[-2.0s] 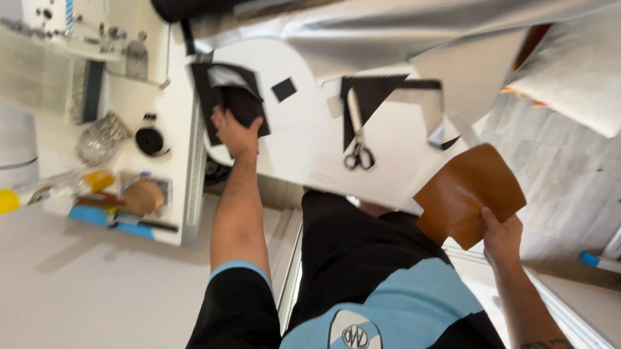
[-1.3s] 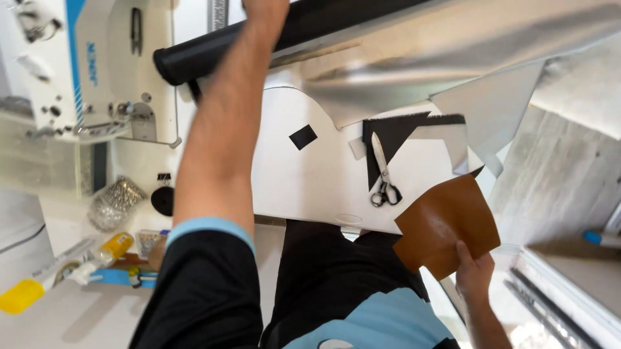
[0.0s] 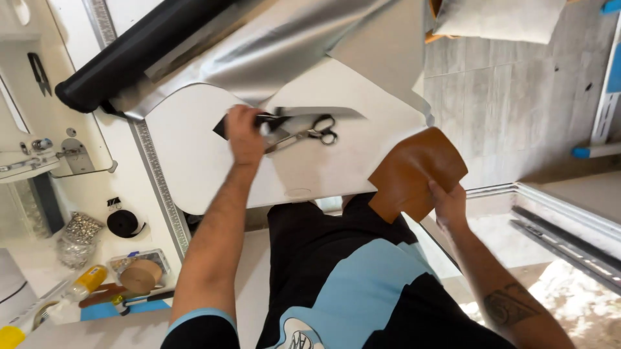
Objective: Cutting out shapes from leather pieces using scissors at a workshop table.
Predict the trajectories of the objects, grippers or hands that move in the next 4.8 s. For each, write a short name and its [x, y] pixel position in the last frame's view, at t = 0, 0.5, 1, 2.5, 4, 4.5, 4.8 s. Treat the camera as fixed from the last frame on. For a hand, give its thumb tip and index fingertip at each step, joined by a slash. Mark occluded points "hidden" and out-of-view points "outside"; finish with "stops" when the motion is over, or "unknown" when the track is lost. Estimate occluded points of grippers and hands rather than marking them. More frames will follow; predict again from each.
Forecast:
brown leather pattern piece: [417, 174] [442, 139] [415, 148] [477, 136] [377, 55] [375, 67] [376, 58]
large metal scissors: [304, 134] [304, 134] [304, 134] [304, 134] [304, 134] [304, 134] [393, 162]
black and silver angular offcut: [272, 118] [215, 211] [53, 280] [126, 204] hidden hidden hidden
large silver fabric sheet: [301, 47] [301, 47] [301, 47] [376, 11] outside outside outside
left hand: [260, 113]/[261, 115] [187, 220]/[193, 226] [35, 285]/[27, 291] [359, 135]/[369, 111] [366, 144]/[356, 128] [369, 155]/[359, 132] [380, 159]/[373, 152]
right hand: [428, 181]/[434, 171] [453, 150]/[452, 131] [421, 158]/[426, 141] [503, 141]/[502, 131] [364, 34]/[356, 31] [357, 45]/[349, 33] [420, 72]/[420, 72]

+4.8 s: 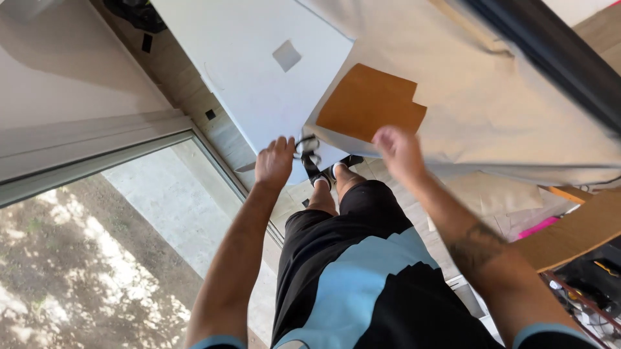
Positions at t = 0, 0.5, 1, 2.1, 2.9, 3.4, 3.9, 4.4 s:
large metal scissors: [291, 155] [331, 169] [370, 191] [366, 195] [365, 206] [369, 205] stops
large silver fabric sheet: [466, 97] [466, 97] [466, 97] [479, 151] [502, 140] [489, 138] stops
left hand: [287, 151]/[291, 142] [349, 173]/[348, 177] [369, 146]/[382, 118] [378, 146]/[394, 125] [384, 143]/[395, 121] [365, 142]/[391, 126] [378, 149]/[390, 127] [369, 138]/[351, 102]
right hand: [375, 138]/[376, 139] [367, 191]/[368, 168] [374, 211]/[384, 192] [371, 199]/[375, 193] [372, 205]/[375, 198] stops

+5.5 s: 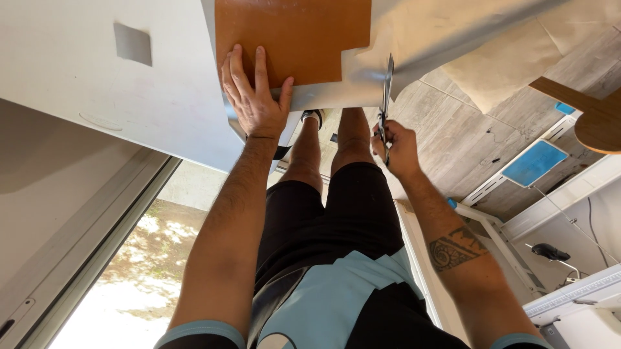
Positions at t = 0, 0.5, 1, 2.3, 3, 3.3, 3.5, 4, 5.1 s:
brown leather pattern piece: [289, 35] [289, 33] [287, 27] [275, 27] [272, 40] [201, 77] [135, 58] [82, 58] [76, 67]
large metal scissors: [383, 114] [388, 101] [394, 69] outside outside outside [362, 84] [146, 128] [50, 41]
small silver fabric panel: hidden hidden hidden hidden [268, 27] [211, 80] [142, 67] [88, 69] [77, 74]
left hand: [290, 76]/[259, 48] [289, 74]/[258, 47] [287, 74]/[258, 47] [292, 75]/[262, 50] [296, 83]/[257, 58] [208, 112]/[178, 82] [130, 90]/[109, 52] [88, 92]/[12, 58] [62, 69]/[17, 32]
right hand: [375, 137]/[374, 134] [378, 127]/[377, 124] [388, 99]/[391, 105] outside outside outside [364, 117]/[371, 109] [151, 151]/[137, 110] [69, 57]/[32, 17]

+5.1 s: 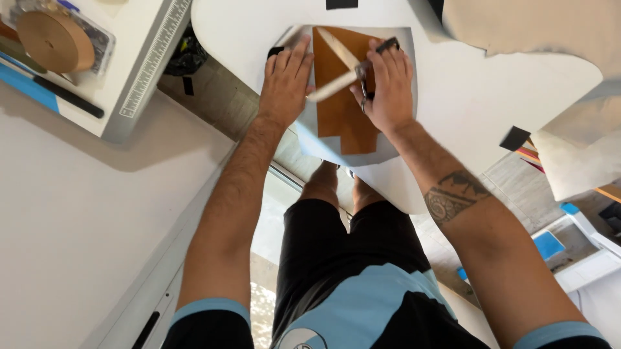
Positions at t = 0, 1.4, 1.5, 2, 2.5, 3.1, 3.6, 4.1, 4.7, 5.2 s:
brown leather pattern piece: [347, 92] [360, 87] [356, 87] [380, 113] [385, 121] [389, 134] [385, 135] stops
large metal scissors: [357, 72] [436, 190] [434, 190] [446, 196] [443, 190] [442, 163] [442, 165] [443, 161] [443, 156] [444, 155]
small silver fabric panel: [343, 97] [353, 90] [353, 90] [372, 112] [378, 120] [380, 135] [376, 136] stops
left hand: [311, 87]/[311, 54] [370, 91]/[364, 62] [400, 112]/[388, 71] [411, 165]/[417, 150] [420, 155]/[417, 164] [425, 157]/[426, 163] [421, 158]/[421, 163] stops
right hand: [354, 85]/[368, 55] [419, 207]/[430, 193] [416, 208]/[431, 191] [438, 215]/[443, 202] [436, 211]/[437, 201] [435, 181]/[436, 182] [436, 185]/[437, 186] [438, 183]/[439, 183] [439, 177]/[439, 177] [442, 177]/[441, 176]

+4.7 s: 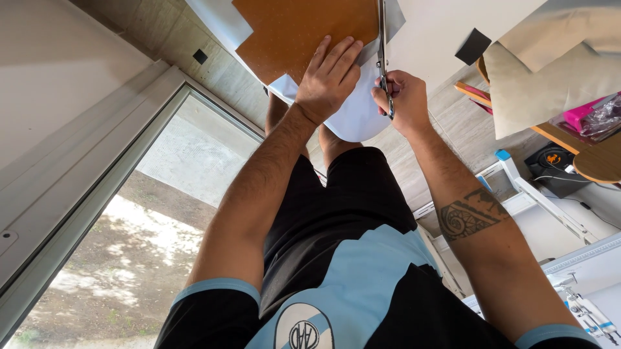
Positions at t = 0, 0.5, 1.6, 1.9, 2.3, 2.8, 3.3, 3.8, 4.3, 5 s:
brown leather pattern piece: [306, 27] [306, 28] [318, 28] [318, 24] [347, 30] [395, 77] [418, 81] [426, 84] [423, 83] [422, 80]
large metal scissors: [382, 62] [384, 60] [385, 41] [388, 41] [399, 102] [368, 161] [341, 151] [375, 128] stops
small silver fabric panel: [295, 27] [295, 28] [311, 33] [310, 29] [332, 27] [392, 64] [422, 70] [429, 75] [426, 71] [424, 69]
left hand: [353, 61]/[352, 72] [352, 64]/[352, 73] outside/[299, 4] outside [355, 37]/outside [395, 81]/[423, 49] [412, 82]/[441, 46] [424, 83]/[445, 48] [422, 81]/[442, 46] [421, 80]/[440, 45]
right hand: [376, 90]/[377, 90] [379, 90]/[378, 90] [379, 71]/[381, 68] [382, 72]/[392, 76] [388, 123]/[391, 117] [354, 168]/[356, 161] [333, 164]/[337, 154] [365, 140]/[366, 131] [367, 136]/[369, 132] [367, 140]/[369, 136]

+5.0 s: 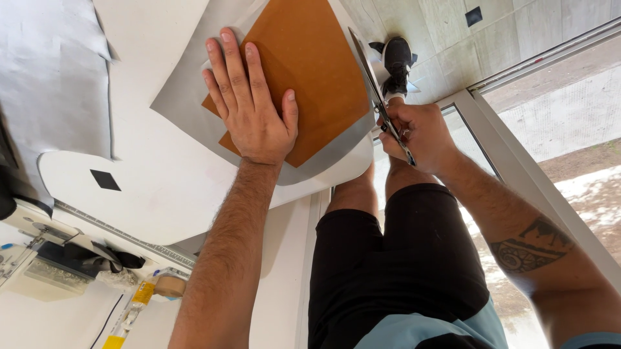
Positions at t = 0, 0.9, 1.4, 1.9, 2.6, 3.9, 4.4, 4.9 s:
brown leather pattern piece: [294, 80] [287, 80] [286, 82] [287, 83] [286, 82] [285, 86] [284, 88] [284, 101]
large metal scissors: [379, 105] [372, 79] [372, 80] [375, 78] [364, 50] [358, 17] outside [361, 14]
small silver fabric panel: [275, 82] [268, 82] [268, 84] [269, 85] [265, 84] [264, 90] [264, 94] [264, 106]
left hand: [287, 93]/[249, 46] [284, 93]/[249, 46] [286, 93]/[249, 47] [286, 94]/[249, 47] [285, 94]/[250, 49] [285, 96]/[253, 52] [288, 94]/[257, 55] [296, 98]/[261, 59]
right hand: [382, 137]/[381, 128] [378, 112]/[378, 105] [380, 113]/[372, 103] [382, 110]/[387, 108] [377, 89]/[368, 79] [373, 55]/[365, 46] [366, 33]/[359, 23] [367, 54]/[365, 48]

